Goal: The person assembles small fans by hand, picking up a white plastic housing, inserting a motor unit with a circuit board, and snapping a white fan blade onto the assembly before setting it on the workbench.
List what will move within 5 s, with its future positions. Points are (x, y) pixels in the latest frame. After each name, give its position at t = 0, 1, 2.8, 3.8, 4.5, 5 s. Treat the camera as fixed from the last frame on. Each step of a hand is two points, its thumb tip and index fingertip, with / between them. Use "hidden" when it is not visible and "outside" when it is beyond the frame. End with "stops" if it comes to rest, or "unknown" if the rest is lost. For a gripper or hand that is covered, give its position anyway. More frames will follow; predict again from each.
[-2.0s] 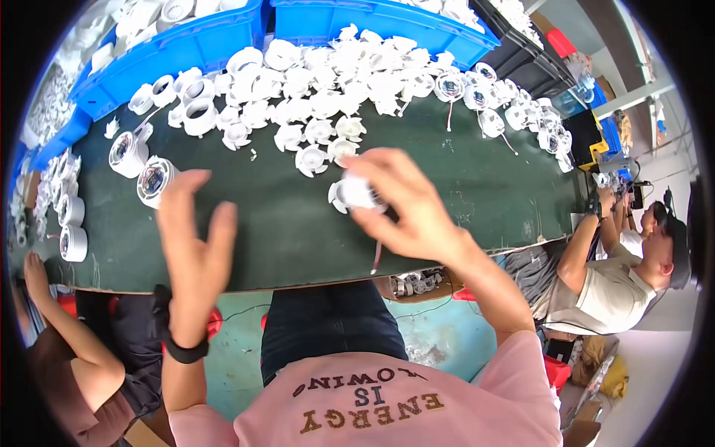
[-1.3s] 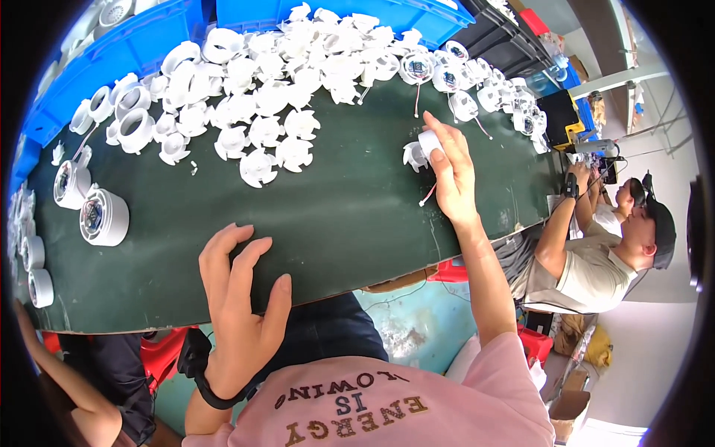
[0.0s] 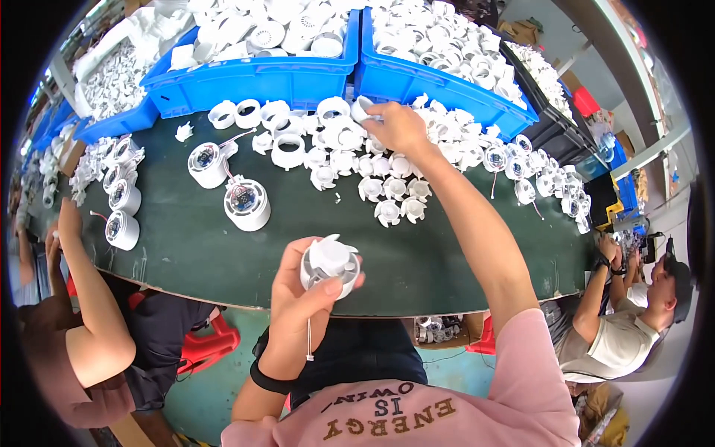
round motor unit with wire: (330, 272) (377, 293) (491, 224) (477, 220) (426, 311) (388, 284)
white fan blade: (330, 256) (393, 295) hidden hidden hidden hidden
white plastic ring shroud: (363, 110) (413, 296) (485, 212) (471, 208) hidden hidden
white outer fan housing: hidden hidden hidden (336, 46) (439, 299) (400, 268)
left hand: (325, 271)/(322, 232) (378, 261)/(389, 272) (294, 34)/(274, 41) (343, 23)/(333, 28) (417, 284)/(419, 260) (407, 281)/(390, 243)
right hand: (367, 118)/(369, 103) (402, 321)/(416, 276) (513, 206)/(485, 203) (476, 227)/(478, 202) (417, 339)/(446, 281) (407, 322)/(427, 261)

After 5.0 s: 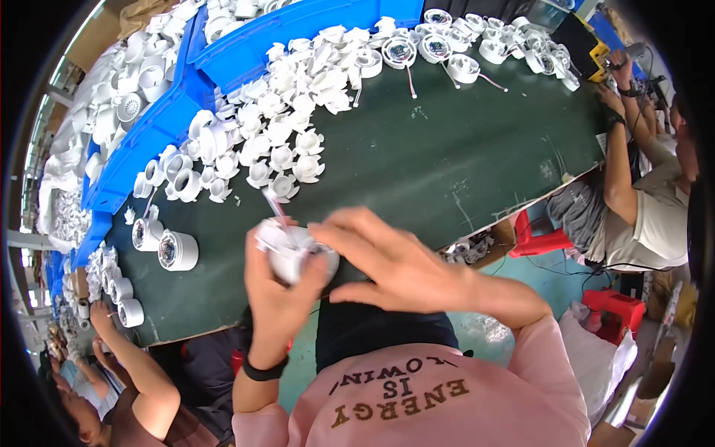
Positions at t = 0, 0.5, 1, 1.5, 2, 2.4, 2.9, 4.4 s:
round motor unit with wire: (313, 261) (196, 255) (174, 251) stops
white outer fan housing: (289, 253) (200, 257) (187, 252) stops
round motor unit with wire: (399, 51) (404, 57) (315, 78) (475, 88) (477, 82) (481, 146) (477, 161) (241, 274)
white fan blade: hidden hidden hidden hidden (468, 152) (467, 173) (466, 174) (256, 273)
white fan blade: hidden hidden hidden hidden hidden (413, 140) (420, 160) (420, 160)
left hand: (321, 255)/(290, 221) (186, 247)/(187, 237) (294, 199)/(276, 164) (394, 149)/(398, 113) (471, 166)/(464, 151) (410, 155)/(410, 129) (406, 119)/(395, 121) (210, 247)/(256, 240)
right hand: (345, 297)/(318, 231) (401, 71)/(395, 46) (321, 93)/(308, 62) (481, 94)/(469, 71) (489, 94)/(480, 71) (491, 160)/(472, 125) (480, 174)/(472, 137) (239, 133)/(230, 130)

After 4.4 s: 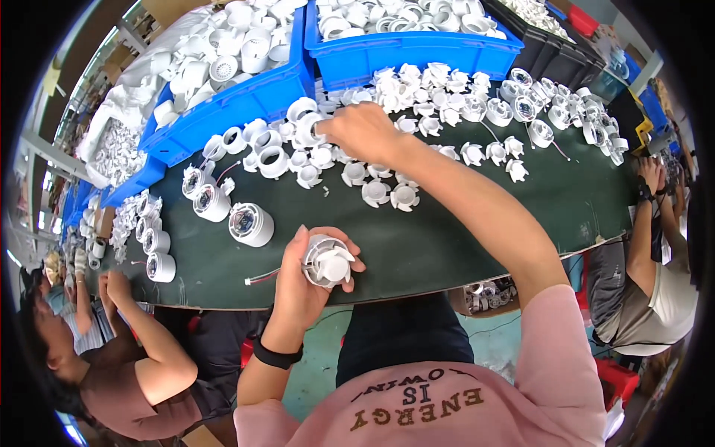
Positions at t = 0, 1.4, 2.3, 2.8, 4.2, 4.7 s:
round motor unit with wire: (324, 260) (393, 278) (454, 243) (448, 241) (420, 300) (326, 250)
white plastic ring shroud: (312, 129) (417, 281) (445, 228) (432, 235) hidden hidden
white outer fan housing: hidden hidden hidden (249, 72) (392, 295) (320, 248)
left hand: (300, 227)/(342, 233) (391, 262)/(402, 251) (270, 50)/(256, 30) (258, 68)/(256, 51) (390, 293)/(394, 262) (343, 248)/(324, 214)
right hand: (333, 135)/(324, 129) (402, 302)/(412, 239) (431, 261)/(451, 208) (423, 267)/(435, 209) (407, 332)/(420, 269) (477, 217)/(486, 178)

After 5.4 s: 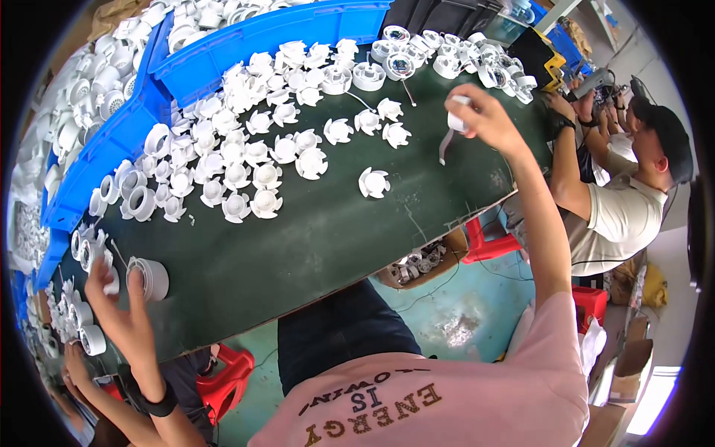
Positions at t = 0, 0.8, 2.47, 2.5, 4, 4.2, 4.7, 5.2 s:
round motor unit with wire: (459, 113) (399, 95) (252, 307) (256, 307) (286, 308) (282, 311) (317, 233) (384, 217)
white fan blade: (389, 110) (393, 107) (266, 325) (270, 324) hidden hidden hidden hidden
white plastic ring shroud: hidden hidden outside outside (313, 306) (305, 310) (313, 210) (367, 198)
left hand: (136, 270)/(110, 253) (407, 141)/(399, 133) (231, 301)/(249, 277) (233, 301)/(253, 277) (268, 286)/(294, 276) (267, 293)/(290, 274) (318, 298)/(284, 199) (124, 89)/(127, 75)
right hand: (450, 105)/(450, 98) (404, 99)/(397, 80) outside outside (304, 341)/(283, 275) (306, 346)/(277, 281) (294, 260)/(302, 201) (413, 192)/(356, 177)

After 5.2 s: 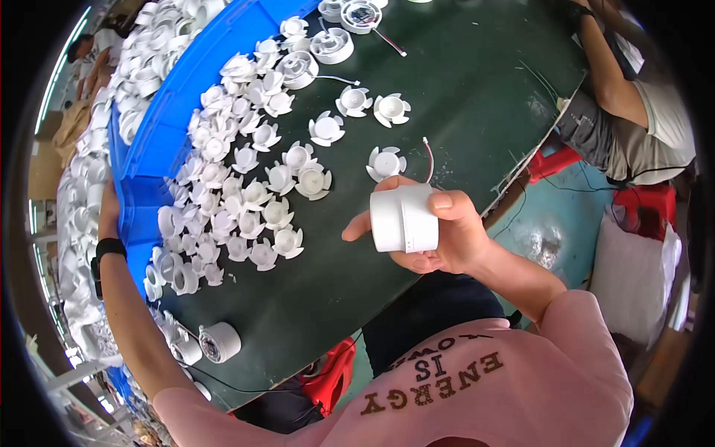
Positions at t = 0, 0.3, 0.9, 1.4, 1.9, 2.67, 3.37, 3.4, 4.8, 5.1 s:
round motor unit with wire: (420, 218) (428, 218) (368, 299) (378, 314) (343, 308) (201, 346) stops
white plastic ring shroud: (388, 220) (388, 230) (326, 345) hidden hidden hidden hidden hidden hidden hidden
white outer fan housing: hidden (107, 188) (297, 313) (347, 319) (331, 297) (213, 340) stops
round motor unit with wire: (331, 46) (331, 46) (331, 46) (331, 46) (331, 46) (406, 24) (395, 98) (392, 99) (267, 351) (307, 362)
white fan blade: (391, 110) (391, 110) (391, 110) (391, 110) (391, 110) (391, 110) (391, 120) (387, 119) (283, 355) (321, 355)
white plastic ring shroud: hidden hidden hidden hidden hidden hidden hidden hidden (304, 339) (332, 341)
left hand: (118, 185)/(114, 172) (123, 180)/(111, 176) (255, 329)/(291, 295) (307, 338)/(336, 310) (354, 328)/(307, 291) (229, 355)/(214, 350) (272, 335)/(249, 324) (271, 337)/(248, 325) (241, 367)/(243, 318) (285, 349)/(305, 328)
right hand: (441, 197)/(368, 192) (443, 212)/(372, 201) (382, 366)/(338, 301) (390, 365)/(356, 341) (377, 343)/(335, 311) (396, 40)/(391, 16) (409, 107)/(386, 77) (407, 108)/(383, 77) (320, 357)/(292, 327) (347, 354)/(312, 319)

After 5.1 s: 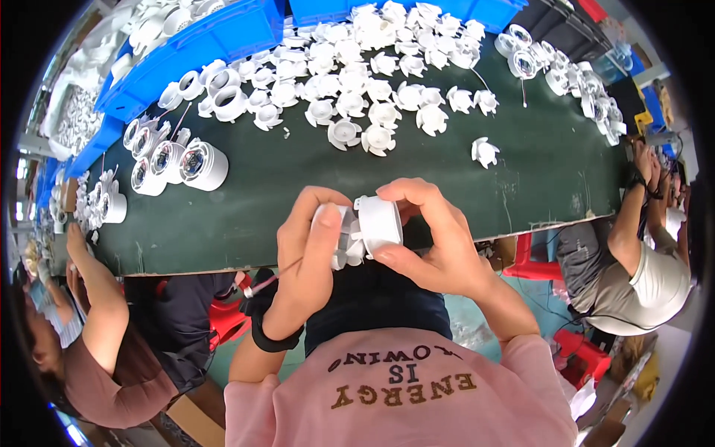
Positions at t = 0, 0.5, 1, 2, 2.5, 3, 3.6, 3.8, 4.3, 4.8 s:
round motor unit with wire: (330, 236) (390, 227) (402, 234) (421, 245) (367, 198) (411, 150) (432, 185) (431, 189) (433, 196) (434, 231)
white fan blade: (351, 237) (368, 237) (386, 238) (360, 191) (348, 169) hidden hidden hidden hidden hidden
white plastic ring shroud: (379, 227) (399, 233) (413, 242) (418, 259) (350, 176) (398, 133) (393, 197) (389, 202) (377, 202) (391, 228)
white outer fan housing: hidden hidden hidden hidden hidden hidden (171, 23) (173, 22) (263, 93) (370, 219)
left hand: (329, 203)/(346, 206) (363, 198)/(380, 200) (366, 212)/(384, 201) (388, 242)/(390, 211) (334, 156)/(374, 153) (376, 160)/(412, 182) (186, 26)/(176, 25) (179, 33)/(174, 32) (226, 82)/(252, 39) (360, 196)/(366, 179)
right hand: (376, 252)/(385, 191) (385, 265)/(412, 206) (402, 282)/(424, 206) (407, 293)/(404, 222) (369, 238)/(392, 165) (399, 182)/(415, 119) (417, 229)/(408, 165) (412, 234)/(402, 170) (410, 254)/(398, 170) (391, 275)/(416, 199)

